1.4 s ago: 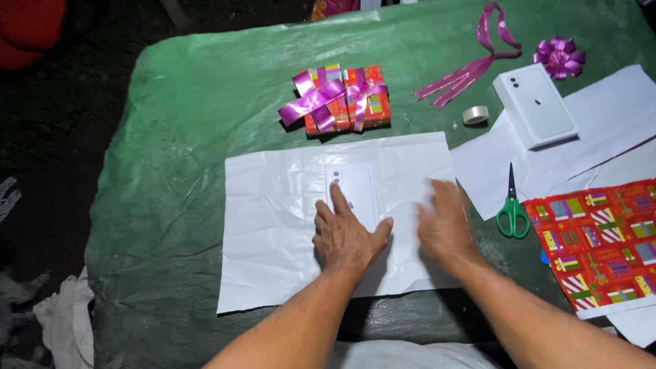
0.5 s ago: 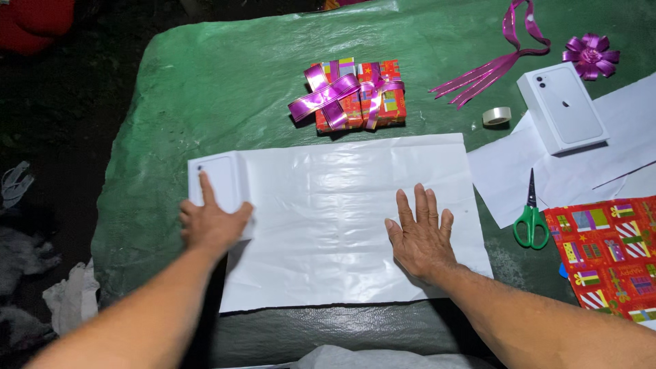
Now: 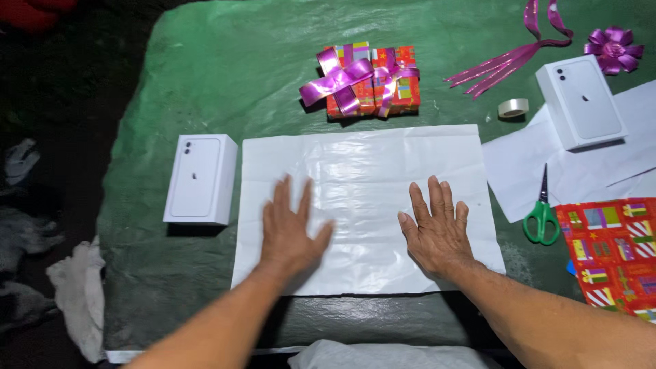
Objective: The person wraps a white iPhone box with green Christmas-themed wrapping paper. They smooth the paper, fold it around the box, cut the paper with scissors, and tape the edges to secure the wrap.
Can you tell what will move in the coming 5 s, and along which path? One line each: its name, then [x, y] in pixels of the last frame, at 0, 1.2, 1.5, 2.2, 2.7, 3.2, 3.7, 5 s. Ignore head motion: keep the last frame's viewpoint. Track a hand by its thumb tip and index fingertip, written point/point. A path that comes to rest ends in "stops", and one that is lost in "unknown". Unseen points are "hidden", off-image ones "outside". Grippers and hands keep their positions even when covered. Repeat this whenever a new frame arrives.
long white paper sheet: [584, 160] [584, 160] [584, 160] [584, 160] [584, 160] [584, 160] [584, 160] [602, 136]
left hand: [332, 226]/[304, 181] [365, 250]/[336, 209] [365, 251]/[341, 207] [362, 241]/[338, 199] [364, 239]/[339, 198] [366, 237]/[342, 195] [362, 241]/[338, 199] [388, 253]/[355, 208]
right hand: [403, 219]/[415, 187] [420, 223]/[431, 188] [419, 224]/[432, 188] [420, 214]/[433, 180] [420, 213]/[432, 177] [420, 214]/[435, 182] [369, 239]/[378, 204] [521, 145]/[547, 124]

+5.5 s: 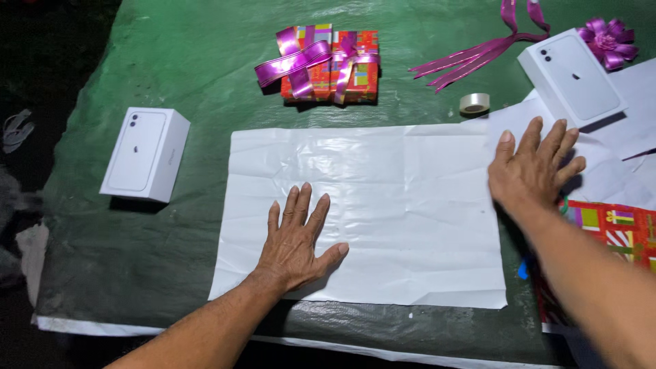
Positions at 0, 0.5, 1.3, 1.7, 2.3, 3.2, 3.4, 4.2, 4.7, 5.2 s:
left hand: [346, 250]/[324, 197] [351, 231]/[328, 185] [366, 240]/[341, 191] [364, 234]/[339, 190] [279, 166]/[258, 141] [340, 218]/[308, 181] stops
right hand: [506, 140]/[542, 123] [342, 201]/[354, 167] [375, 194]/[391, 164] [413, 181]/[434, 150] [413, 181]/[435, 150] [412, 178]/[435, 148] [412, 178]/[435, 148] [350, 231]/[367, 198] [430, 241]/[456, 209] [350, 241]/[371, 210]

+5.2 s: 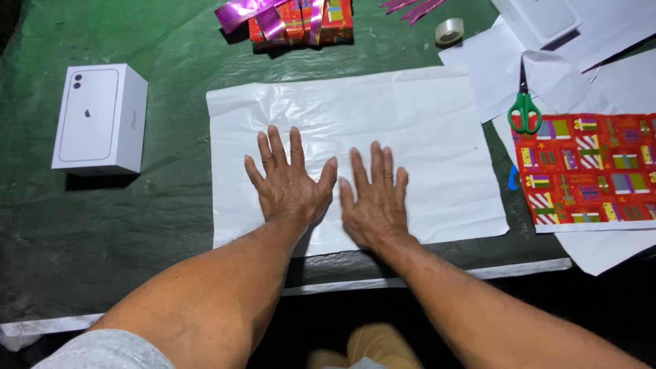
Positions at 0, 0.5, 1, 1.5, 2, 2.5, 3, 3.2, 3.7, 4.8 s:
right hand: [344, 185]/[359, 152] [448, 168]/[471, 143] [491, 221]/[505, 235] [513, 231]/[517, 226] [515, 232]/[517, 222] [378, 169]/[401, 137] [372, 171]/[395, 139] stops

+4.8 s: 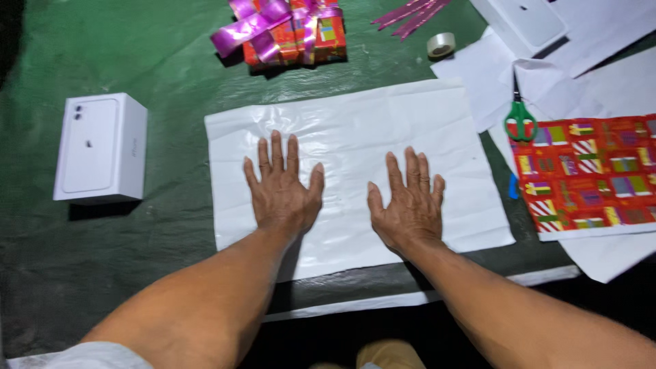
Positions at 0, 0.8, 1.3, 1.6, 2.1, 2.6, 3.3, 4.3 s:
white iPhone box: [97, 147] [97, 147] [97, 147] [97, 147] [97, 147] [97, 147] [97, 147] [215, 156]
green Christmas wrapping paper with white back: [351, 179] [351, 179] [351, 179] [351, 179] [351, 179] [354, 186] [345, 188] [368, 190]
left hand: [318, 169]/[290, 138] [318, 170]/[291, 138] [313, 167]/[285, 136] [316, 166]/[287, 135] [246, 134]/[220, 117] [237, 126]/[202, 129] [195, 129]/[190, 126] [257, 182]/[184, 188]
right hand: [371, 187]/[394, 154] [384, 119]/[409, 91] [379, 119]/[404, 92] [381, 121]/[407, 94] [383, 126]/[408, 98] [382, 128]/[407, 100] [378, 129]/[403, 102] [386, 139]/[408, 110]

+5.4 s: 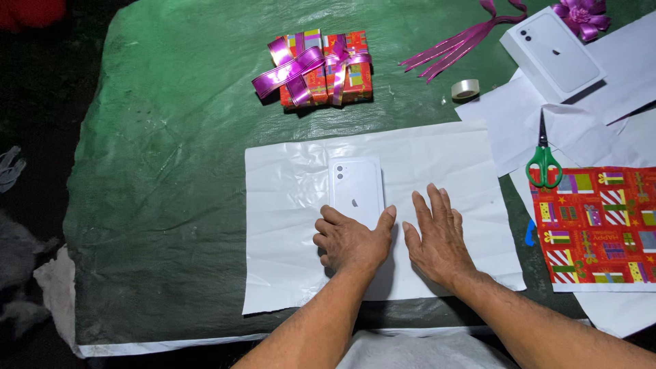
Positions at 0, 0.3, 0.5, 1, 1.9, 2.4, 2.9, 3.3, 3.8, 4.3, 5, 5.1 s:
green Christmas wrapping paper with white back: [387, 215] [387, 215] [387, 215] [390, 219] [399, 206] [401, 210] [403, 211] [404, 212] [410, 211] [406, 214] [400, 208] [402, 208]
left hand: [397, 215]/[330, 215] [395, 212]/[322, 208] [339, 197]/[276, 205] [270, 220]/[250, 226] [382, 200]/[368, 206] [383, 194]/[376, 201] [379, 196]/[378, 182] [379, 212]/[396, 195] [402, 211]/[378, 164] [355, 211]/[370, 171] [361, 209]/[379, 208] [362, 211]/[375, 207]
right hand: [408, 228]/[419, 195] [405, 218]/[420, 190] [393, 216]/[414, 187] [348, 238]/[387, 191] [380, 212]/[381, 198] [387, 229]/[385, 237] [387, 236]/[386, 240] [396, 235]/[393, 243] [417, 221]/[414, 235] [462, 199]/[480, 192] [466, 191]/[500, 177] [466, 190]/[493, 182]

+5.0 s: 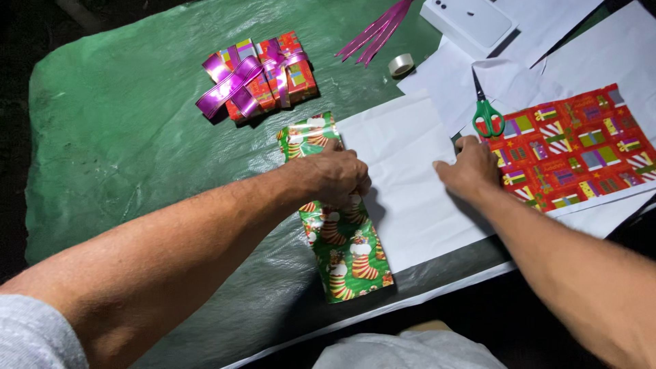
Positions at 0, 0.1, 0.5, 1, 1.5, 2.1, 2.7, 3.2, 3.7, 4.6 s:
green Christmas wrapping paper with white back: [381, 195] [383, 195] [367, 193] [340, 187] [328, 181] [325, 177] [333, 178] [330, 179] [329, 178] [323, 183]
left hand: [346, 203]/[362, 197] [346, 205]/[358, 198] [337, 220]/[341, 207] [342, 231]/[334, 221] [345, 214]/[335, 210] [343, 209]/[331, 201] [340, 216]/[326, 203] [328, 211]/[320, 202] [323, 205]/[318, 205] [315, 204]/[303, 214]
right hand: [437, 163]/[464, 142] [437, 162]/[459, 149] [414, 141]/[424, 126] [338, 112]/[339, 101] [303, 108]/[298, 102] [373, 195]/[387, 162] [371, 206]/[374, 192] [369, 197]/[372, 192] [366, 197]/[370, 193] [395, 190]/[400, 178]

